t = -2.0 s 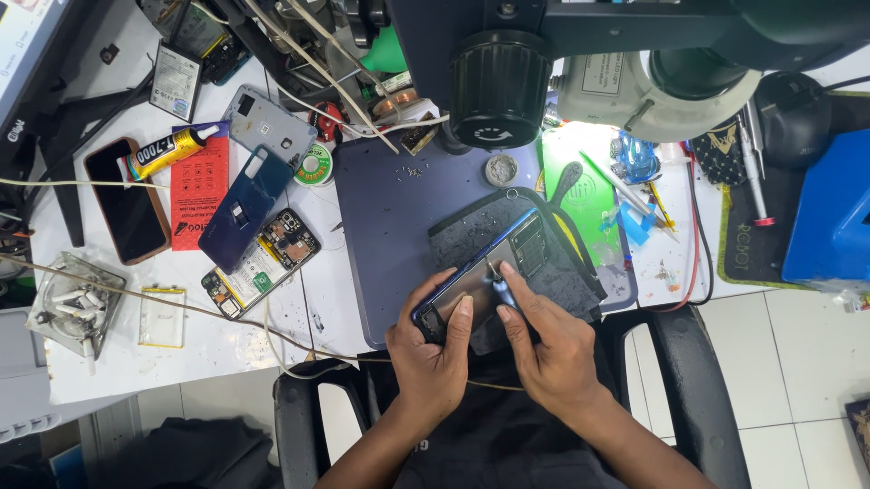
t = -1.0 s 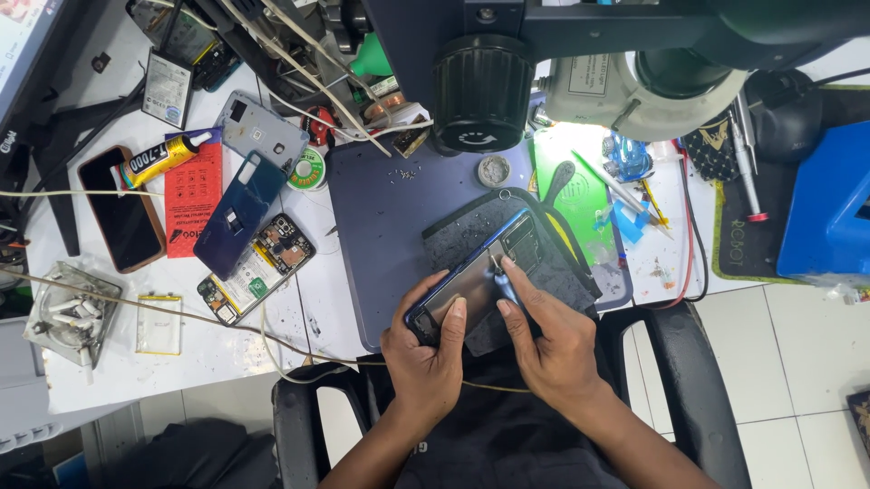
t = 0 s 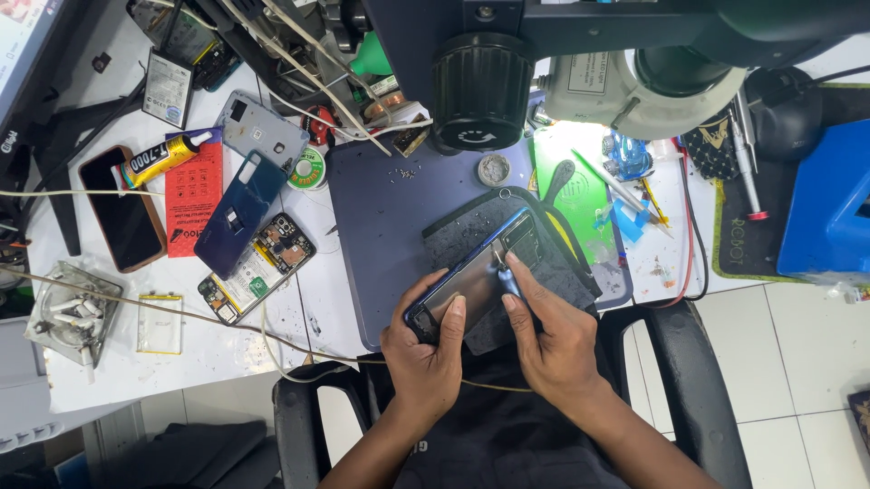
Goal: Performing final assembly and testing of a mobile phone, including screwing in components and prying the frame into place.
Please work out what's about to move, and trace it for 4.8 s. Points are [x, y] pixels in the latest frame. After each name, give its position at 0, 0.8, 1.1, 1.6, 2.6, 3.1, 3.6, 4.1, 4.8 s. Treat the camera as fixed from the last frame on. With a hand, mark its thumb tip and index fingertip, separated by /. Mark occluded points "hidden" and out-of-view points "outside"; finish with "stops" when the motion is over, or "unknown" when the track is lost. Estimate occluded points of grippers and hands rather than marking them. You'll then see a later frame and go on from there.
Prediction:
opened blue phone frame with silver plate: [474, 278] [474, 279] [466, 278] [461, 291] [453, 305] [466, 316] [457, 312] [469, 317] [428, 341]
blue corded pen tool: [513, 289] [512, 290] [515, 289] [550, 281] [549, 289] [541, 290] [559, 282] [550, 300] [556, 319]
left hand: [459, 302]/[447, 275] [460, 302]/[447, 275] [445, 294]/[434, 267] [439, 280]/[444, 249] [427, 295]/[438, 265] [444, 308]/[457, 280] [434, 291]/[442, 264] [451, 302]/[457, 262] [423, 326]/[398, 292]
right hand: [510, 299]/[513, 259] [508, 298]/[511, 259] [527, 296]/[526, 263] [506, 271]/[509, 261] [500, 284]/[492, 289] [496, 282]/[520, 304] [509, 274]/[509, 280] [498, 296]/[510, 307] [539, 296]/[542, 336]

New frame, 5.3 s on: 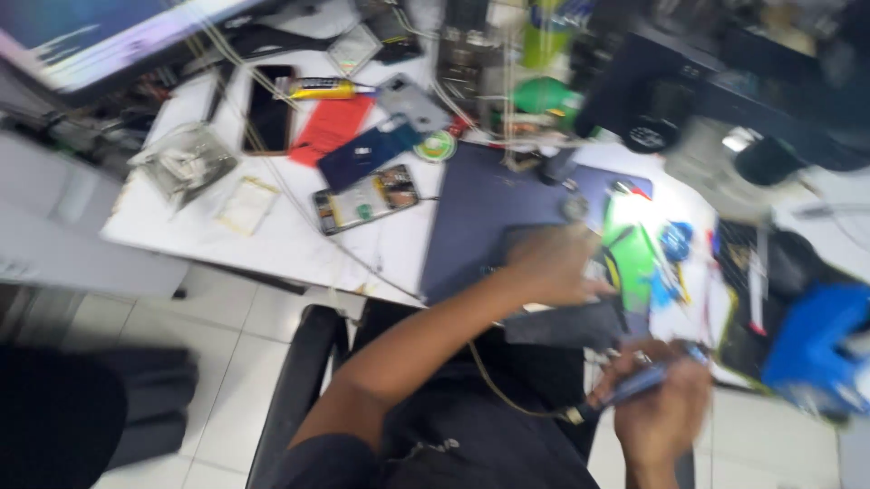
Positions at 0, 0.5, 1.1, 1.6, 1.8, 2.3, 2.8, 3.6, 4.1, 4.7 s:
blue corded pen tool: [646, 378] [626, 322] [434, 196] [360, 161] [363, 151] [354, 162] [312, 206] [350, 140] stops
silver screwdriver with red cap: [759, 292] [759, 292] [759, 292] [770, 297] [774, 305] [785, 329] [799, 359] [715, 324] [675, 304] [655, 305]
left hand: [626, 302]/[601, 262] [598, 342]/[577, 344] [419, 210]/[426, 205] [371, 172]/[382, 166] [369, 170]/[384, 161] [345, 174]/[375, 174] [299, 216]/[324, 209] [473, 203]/[465, 176] [582, 309]/[606, 289] [573, 306]/[598, 287]
right hand: [705, 381]/[657, 374] [644, 315]/[594, 310] [731, 299]/[726, 302] [785, 328]/[781, 326] unknown

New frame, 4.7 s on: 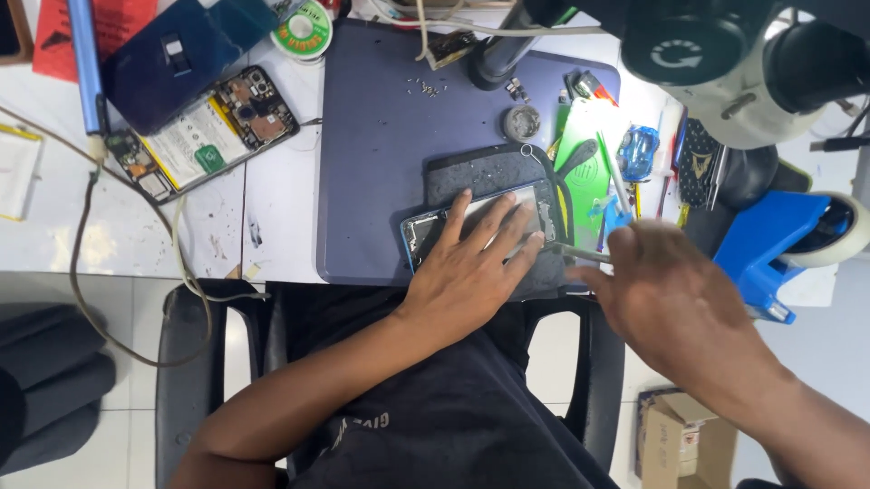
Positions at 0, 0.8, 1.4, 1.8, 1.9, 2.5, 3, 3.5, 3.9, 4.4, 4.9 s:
silver screwdriver with red cap: [605, 258] [609, 261] [622, 268] [662, 266] [650, 274] [652, 263] [635, 256] [610, 256] [613, 255] [636, 263] [665, 258]
left hand: [508, 260]/[536, 234] [510, 255]/[533, 235] [539, 245]/[547, 244] [406, 136]/[409, 131] [395, 134]/[396, 123] [548, 256]/[559, 227] [529, 246]/[569, 232] [542, 251]/[556, 227] [543, 249]/[557, 225] [559, 252]/[555, 240] [536, 229]/[535, 230]
right hand: [578, 283]/[627, 275] [594, 273]/[589, 241] [621, 285]/[614, 274] [651, 271]/[655, 267] [644, 275]/[647, 268] [628, 262]/[638, 257] [620, 261]/[632, 255] [598, 288]/[610, 263] [611, 277]/[597, 238] [632, 278]/[617, 259] [663, 256]/[662, 255]

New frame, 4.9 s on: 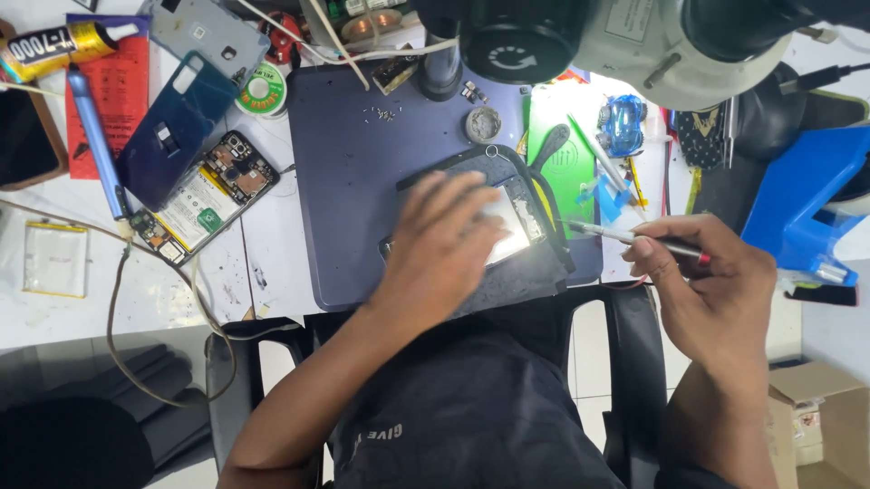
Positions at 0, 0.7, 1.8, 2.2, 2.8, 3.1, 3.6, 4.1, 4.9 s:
silver screwdriver with red cap: [639, 240] [648, 258] [602, 213] [584, 202] [563, 197] [559, 196] [558, 195] [560, 198] [612, 217]
left hand: [503, 232]/[502, 233] [547, 221]/[543, 234] [357, 146]/[352, 152] [446, 209]/[434, 193] [482, 258]/[464, 217] [483, 260]/[464, 217] [482, 259]/[465, 215] [482, 258]/[465, 217] [385, 154]/[370, 160]
right hand: [641, 237]/[643, 235] [655, 256]/[653, 252] [586, 212]/[597, 211] [569, 208]/[581, 200] [548, 209]/[561, 200] [545, 208]/[558, 200] [545, 217]/[538, 192] [553, 217]/[543, 197] [617, 218]/[623, 213]

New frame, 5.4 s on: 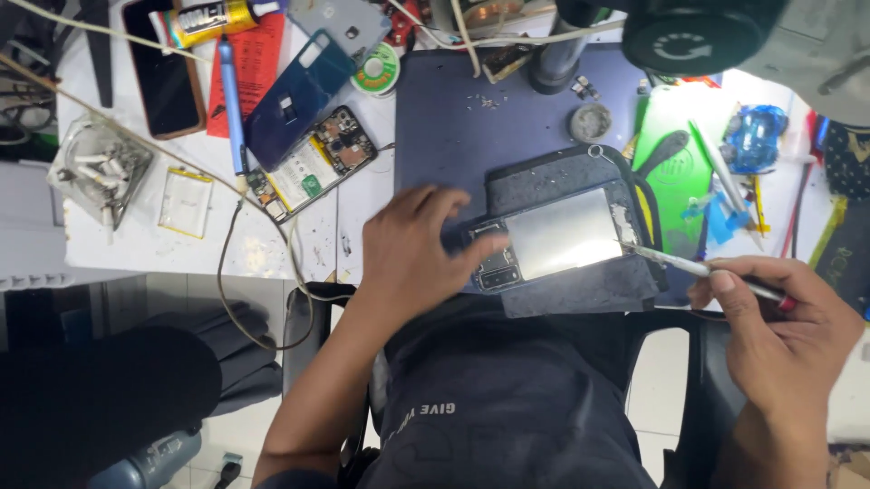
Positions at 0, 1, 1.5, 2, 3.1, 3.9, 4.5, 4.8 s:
opened blue phone frame with silver plate: [552, 238] [570, 242] [561, 252] [564, 250] [564, 249] [565, 248] [534, 236] [533, 237]
silver screwdriver with red cap: [712, 274] [730, 261] [669, 255] [665, 250] [664, 249] [682, 241] [689, 244] [678, 238]
left hand: [502, 245]/[460, 217] [603, 224]/[584, 176] [585, 238]/[578, 178] [588, 236]/[582, 177] [591, 229]/[586, 178] [588, 229]/[579, 176] [602, 266]/[618, 215] [602, 263]/[617, 221]
right hand: [712, 259]/[713, 262] [720, 268]/[723, 254] [664, 258]/[672, 246] [664, 256]/[671, 245] [664, 255]/[670, 245] [687, 247]/[692, 238] [686, 254]/[707, 250] [673, 252]/[692, 241]

